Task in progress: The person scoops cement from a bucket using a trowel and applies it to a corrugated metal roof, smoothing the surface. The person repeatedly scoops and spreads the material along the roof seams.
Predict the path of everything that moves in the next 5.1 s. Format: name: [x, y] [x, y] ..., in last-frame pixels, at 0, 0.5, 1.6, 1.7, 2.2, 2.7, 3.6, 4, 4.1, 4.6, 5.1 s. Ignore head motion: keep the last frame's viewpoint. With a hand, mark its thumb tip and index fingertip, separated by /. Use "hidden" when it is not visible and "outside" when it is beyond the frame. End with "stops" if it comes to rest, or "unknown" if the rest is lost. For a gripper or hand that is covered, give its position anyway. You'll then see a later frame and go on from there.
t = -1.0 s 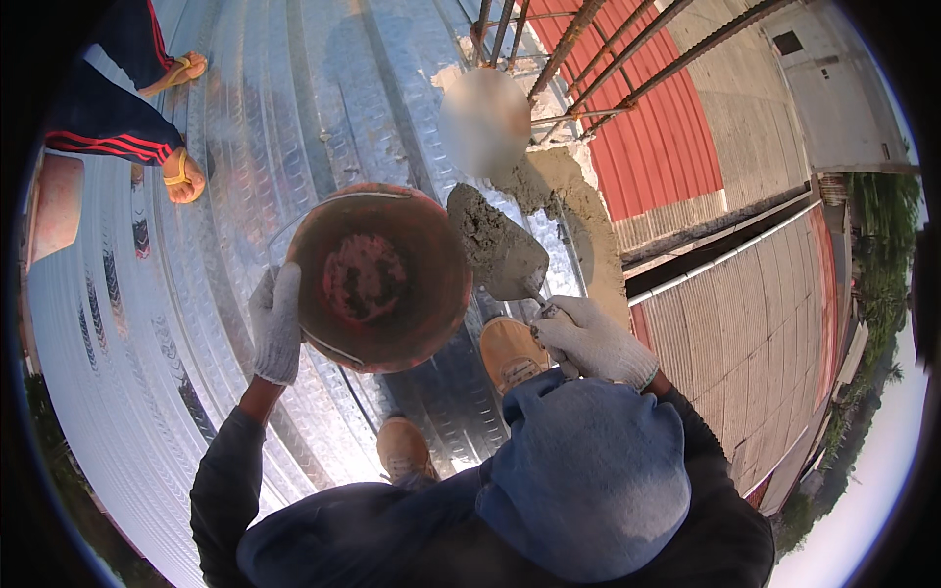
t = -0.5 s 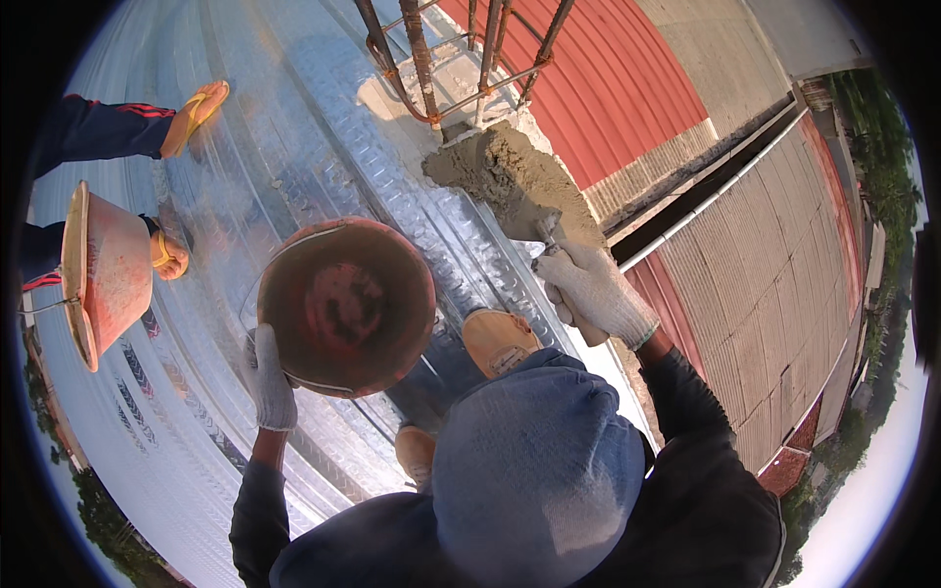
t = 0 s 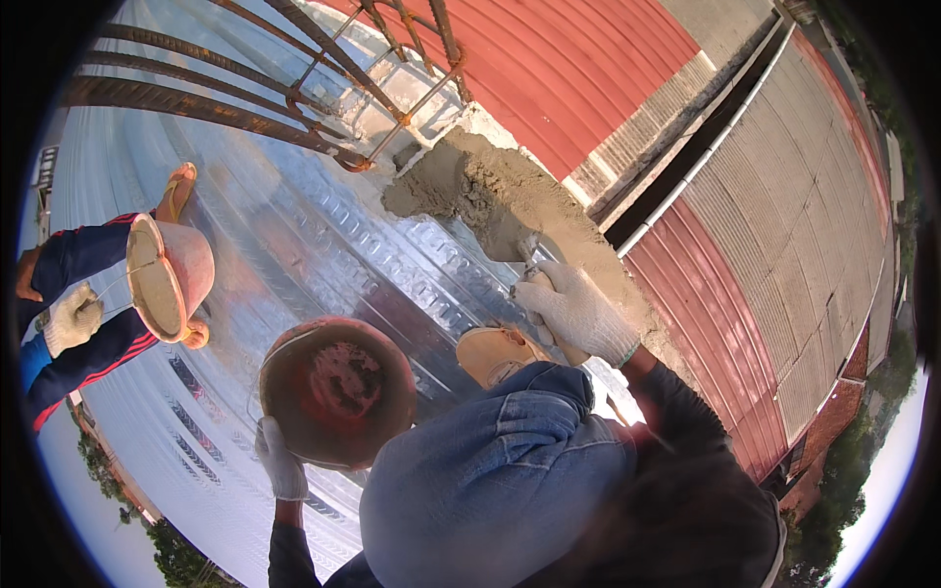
reddish plastic bucket, nearly empty: [337, 392] [351, 382] [365, 381] [366, 381] [366, 375] [346, 358] [343, 357] [345, 357] [331, 355] [323, 332] [243, 368]
metal trowel with wooden handle: [518, 247] [504, 242] [398, 156] [397, 160] [394, 155] [385, 138] [392, 130] [400, 143] [424, 137] [381, 321] [293, 331]
left hand: [265, 419]/[282, 415] [276, 405]/[294, 409] [289, 399]/[303, 403] [289, 399]/[303, 402] [291, 393]/[305, 400] [278, 386]/[290, 395] [276, 385]/[288, 393] [276, 380]/[289, 390] [267, 375]/[279, 387] [265, 344]/[278, 358] [189, 384]/[207, 385]
right hand: [524, 291]/[534, 303] [517, 292]/[528, 310] [424, 224]/[429, 197] [425, 230]/[430, 204] [405, 217]/[425, 197] [396, 185]/[417, 185] [400, 184]/[420, 175] [407, 185]/[429, 174] [433, 208]/[452, 196] [422, 349]/[423, 326] [374, 378]/[363, 347]

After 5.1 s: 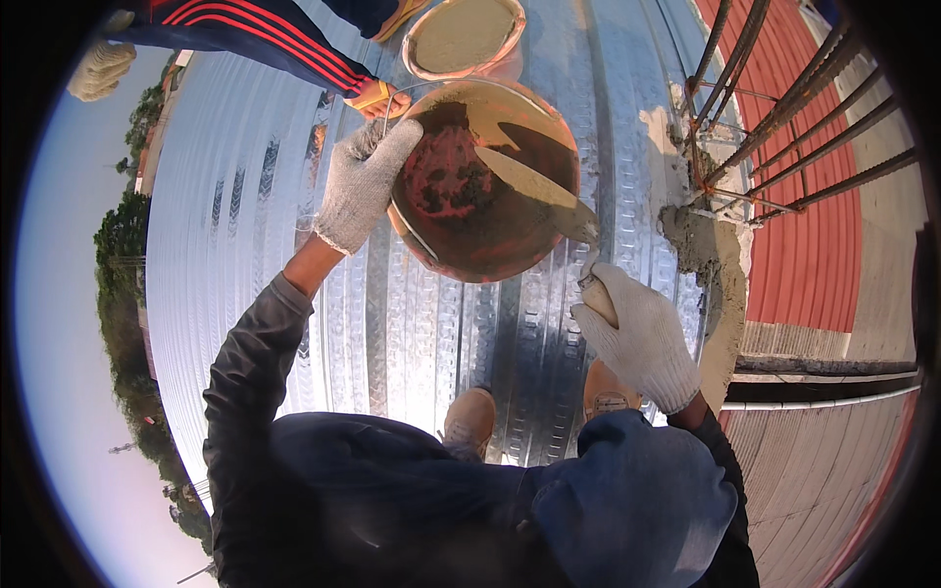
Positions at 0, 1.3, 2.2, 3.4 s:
reddish plastic bucket, nearly empty: [482, 179] [466, 204] [504, 225] [478, 217]
metal trowel with wooden handle: [559, 210] [506, 218] [614, 294] [719, 240]
left hand: [418, 127]/[424, 148] [457, 185]/[432, 193] [426, 165]/[439, 170] [393, 164]/[404, 173]
right hand: [581, 312]/[593, 283] [535, 266]/[550, 258] [638, 370]/[632, 382] [746, 268]/[755, 257]

